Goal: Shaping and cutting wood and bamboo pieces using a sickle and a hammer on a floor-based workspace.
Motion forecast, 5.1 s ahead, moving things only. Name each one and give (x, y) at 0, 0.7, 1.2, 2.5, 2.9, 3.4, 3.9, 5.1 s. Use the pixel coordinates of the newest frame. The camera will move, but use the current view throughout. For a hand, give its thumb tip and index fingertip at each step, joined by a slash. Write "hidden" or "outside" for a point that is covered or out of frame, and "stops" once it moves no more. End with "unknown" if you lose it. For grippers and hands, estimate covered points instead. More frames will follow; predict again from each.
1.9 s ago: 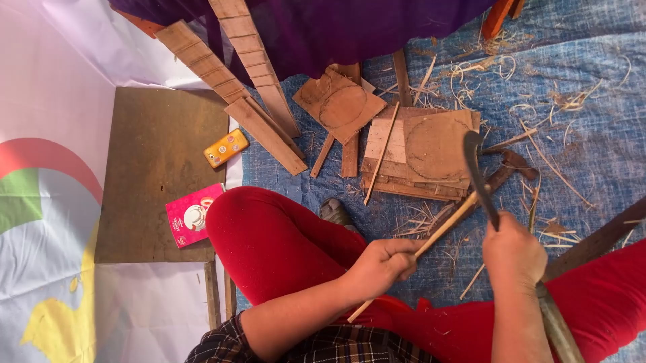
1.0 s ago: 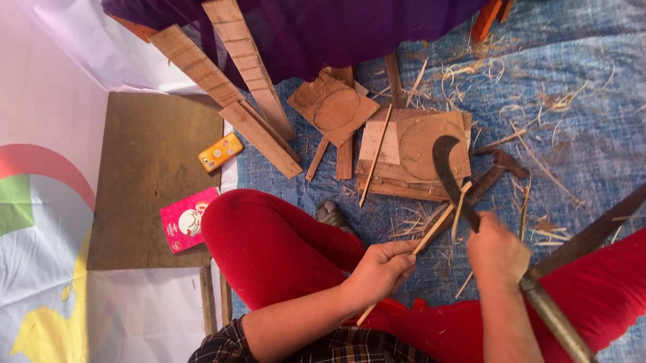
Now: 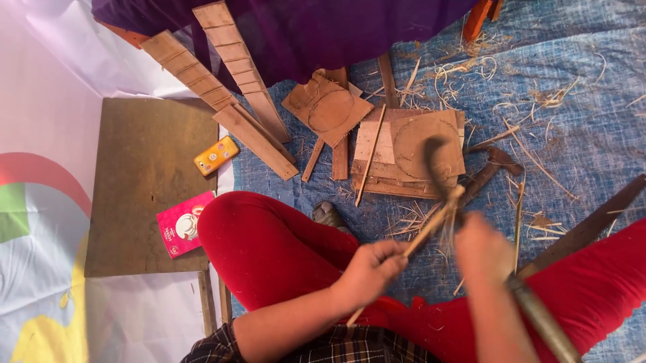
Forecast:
sickle with long handle: (462, 224) (463, 242) (461, 234) (473, 230) (473, 227) (460, 226) (436, 239) (520, 217)
thin pale bamboo stick: (407, 253) (407, 222) (405, 243) (405, 248) (404, 249) (408, 243) (410, 246) (403, 256)
left hand: (403, 264)/(416, 253) (398, 230)/(411, 221) (394, 254)/(410, 251) (392, 256)/(411, 243) (397, 261)/(412, 243) (401, 253)/(414, 245) (405, 259)/(411, 248) (391, 270)/(400, 254)
right hand: (470, 230)/(474, 230) (463, 243)/(466, 236) (460, 235)/(464, 231) (472, 231)/(477, 227) (476, 232)/(479, 227) (460, 233)/(467, 223) (449, 237)/(448, 238) (518, 215)/(534, 197)

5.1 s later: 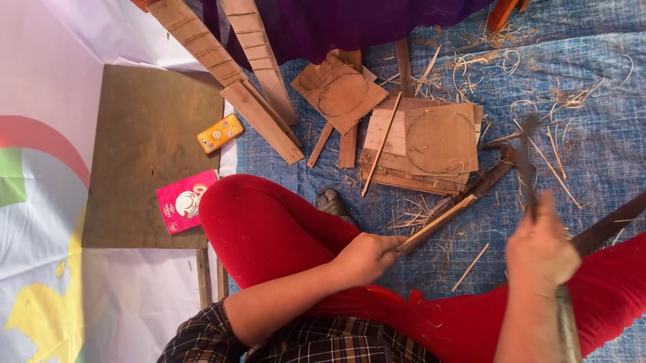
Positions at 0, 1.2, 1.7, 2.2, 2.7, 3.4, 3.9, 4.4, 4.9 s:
sickle with long handle: (533, 212) (490, 217) (492, 216) (473, 222) (496, 216) (473, 221) (472, 226) (469, 221) (443, 239)
thin pale bamboo stick: (409, 242) (426, 229) (424, 229) (419, 226) (414, 238) (408, 230) (406, 228) (412, 231) (409, 225)
left hand: (395, 255)/(406, 239) (410, 244)/(425, 232) (406, 245)/(418, 233) (404, 240)/(420, 229) (400, 248)/(415, 239) (394, 239)/(410, 225) (392, 236)/(409, 226) (397, 240)/(419, 227) (398, 234)/(414, 222)
right hand: (530, 209)/(550, 192) (487, 220)/(494, 205) (491, 216)/(495, 206) (474, 225)/(478, 210) (493, 223)/(500, 212) (473, 225)/(477, 210) (471, 229)/(473, 218) (471, 224)/(477, 210) (450, 244)/(453, 216)

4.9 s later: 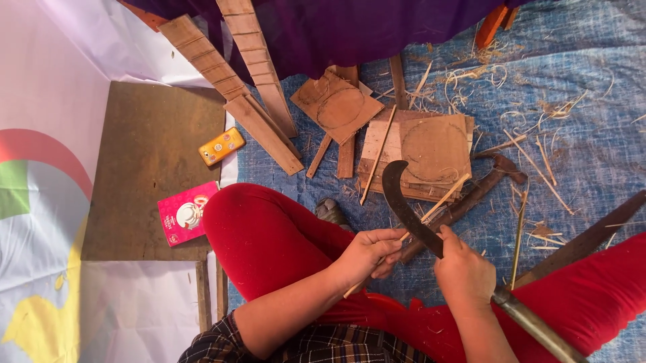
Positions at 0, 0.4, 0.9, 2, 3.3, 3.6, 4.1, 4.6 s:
sickle with long handle: (440, 250) (501, 220) hidden (507, 247) (457, 186) (473, 180) (480, 170) (483, 165)
thin pale bamboo stick: (407, 236) (406, 262) (398, 201) (381, 145) (387, 141) (409, 151) stops
square wooden board with drawn circle: (435, 149) (435, 149) (435, 149) (435, 149) (415, 153) (410, 157) stops
left hand: (397, 244)/(411, 233) (393, 274)/(411, 264) (382, 231)/(387, 218) (369, 154)/(371, 158) (387, 160)/(375, 157) (401, 153)/(399, 155) stops
right hand: (447, 256)/(449, 228) (498, 223)/(503, 219) (499, 229)/(505, 230) (501, 253)/(501, 241) (450, 187)/(463, 174) (467, 184)/(485, 167) (477, 178)/(489, 156) (480, 177)/(490, 154)

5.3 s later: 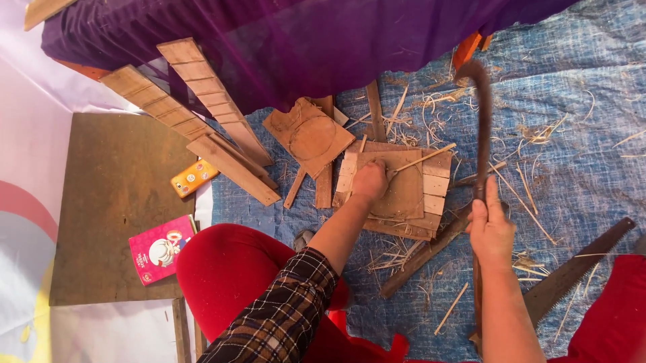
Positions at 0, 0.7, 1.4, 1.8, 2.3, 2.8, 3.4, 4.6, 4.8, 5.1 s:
sickle with long handle: (479, 190) (480, 197) (493, 199) (464, 203) (467, 211) (468, 207) (466, 212) (470, 214) (498, 209) (473, 214)
right hand: (476, 203)/(490, 178) (477, 208)/(490, 184) (487, 211)/(505, 187) (464, 219)/(470, 196) (463, 224)/(471, 204) (464, 219)/(473, 196) (464, 222)/(472, 203) (469, 226)/(475, 208) (495, 220)/(515, 196) (469, 228)/(476, 211)

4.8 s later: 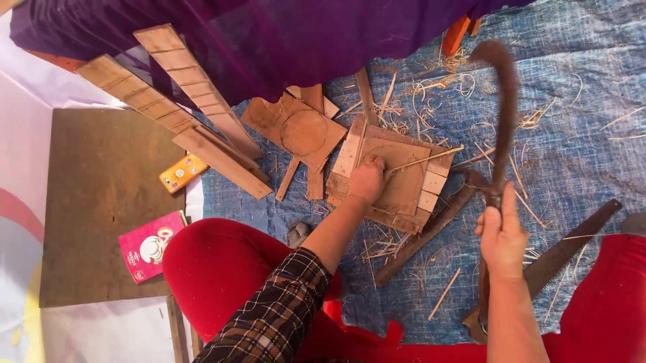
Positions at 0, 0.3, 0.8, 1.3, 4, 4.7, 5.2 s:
sickle with long handle: (495, 197) (470, 203) (466, 209) (467, 211) (481, 239) (433, 254) (526, 260)
thin pale bamboo stick: (393, 170) (395, 171) (391, 175) (392, 174) (318, 177) (319, 172) (369, 172)
thin tan bamboo stick: (355, 165) (355, 165) (355, 165) (355, 165) (309, 208) (314, 176) (367, 179)
left hand: (391, 174)/(380, 170) (392, 173)/(382, 171) (393, 175)/(381, 173) (392, 175)/(381, 172) (301, 175)/(304, 172) (324, 187)/(323, 190) (387, 185)/(386, 180)
right hand: (491, 208)/(511, 183) (466, 217)/(473, 200) (463, 214)/(471, 196) (464, 217)/(474, 197) (472, 241)/(473, 241) (423, 261)/(423, 252) (510, 256)/(512, 247)

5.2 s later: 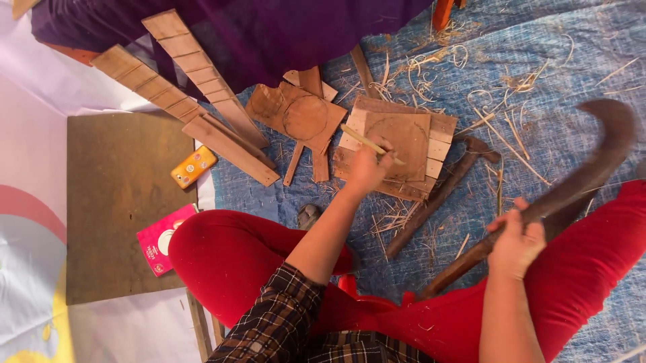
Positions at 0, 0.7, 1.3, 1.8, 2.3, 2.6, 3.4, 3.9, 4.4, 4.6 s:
sickle with long handle: (530, 215) (533, 214) (526, 237) (521, 253) (558, 278) (575, 267) (484, 228) (412, 228) (401, 224) (402, 221)
thin pale bamboo stick: (371, 145) (396, 168) (402, 121) hidden hidden hidden hidden hidden hidden hidden
thin tan bamboo stick: (371, 145) (395, 169) (403, 125) hidden hidden hidden hidden hidden hidden hidden
greenish bamboo strip: (500, 202) (500, 202) (500, 202) (500, 202) (500, 202) (488, 247) (408, 199) (370, 206) (361, 195) (361, 194)
left hand: (390, 156)/(388, 152) (401, 202)/(402, 199) (393, 194)/(393, 189) (430, 74)/(416, 70) (460, 276)/(479, 272) (450, 284)/(461, 274) (407, 193)/(410, 180) (382, 200)/(388, 187) (379, 193)/(387, 181) (379, 192)/(387, 180)
right hand: (514, 213)/(516, 205) (530, 208)/(526, 199) unknown

